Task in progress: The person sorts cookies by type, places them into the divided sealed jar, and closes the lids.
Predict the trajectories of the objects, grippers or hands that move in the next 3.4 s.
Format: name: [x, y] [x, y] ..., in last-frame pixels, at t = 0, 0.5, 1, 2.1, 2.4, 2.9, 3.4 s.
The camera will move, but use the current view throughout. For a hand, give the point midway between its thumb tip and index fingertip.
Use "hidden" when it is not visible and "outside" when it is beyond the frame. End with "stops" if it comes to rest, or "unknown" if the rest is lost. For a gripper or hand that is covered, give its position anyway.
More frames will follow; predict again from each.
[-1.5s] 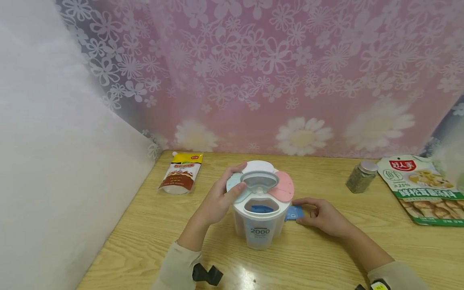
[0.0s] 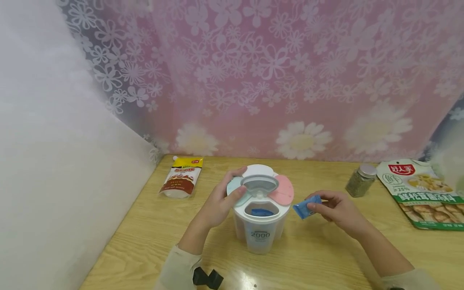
blue cookie packet: [307, 207] [309, 204] [299, 201] [266, 202] [260, 207] [259, 208] hidden
pale gray flip lid of the divided jar: [260, 183] [260, 183] [260, 183] [260, 183] [260, 183] [260, 185] [261, 205]
right hand: [313, 203] [319, 200] [309, 195] [278, 199] [274, 201] [287, 181] [286, 191]

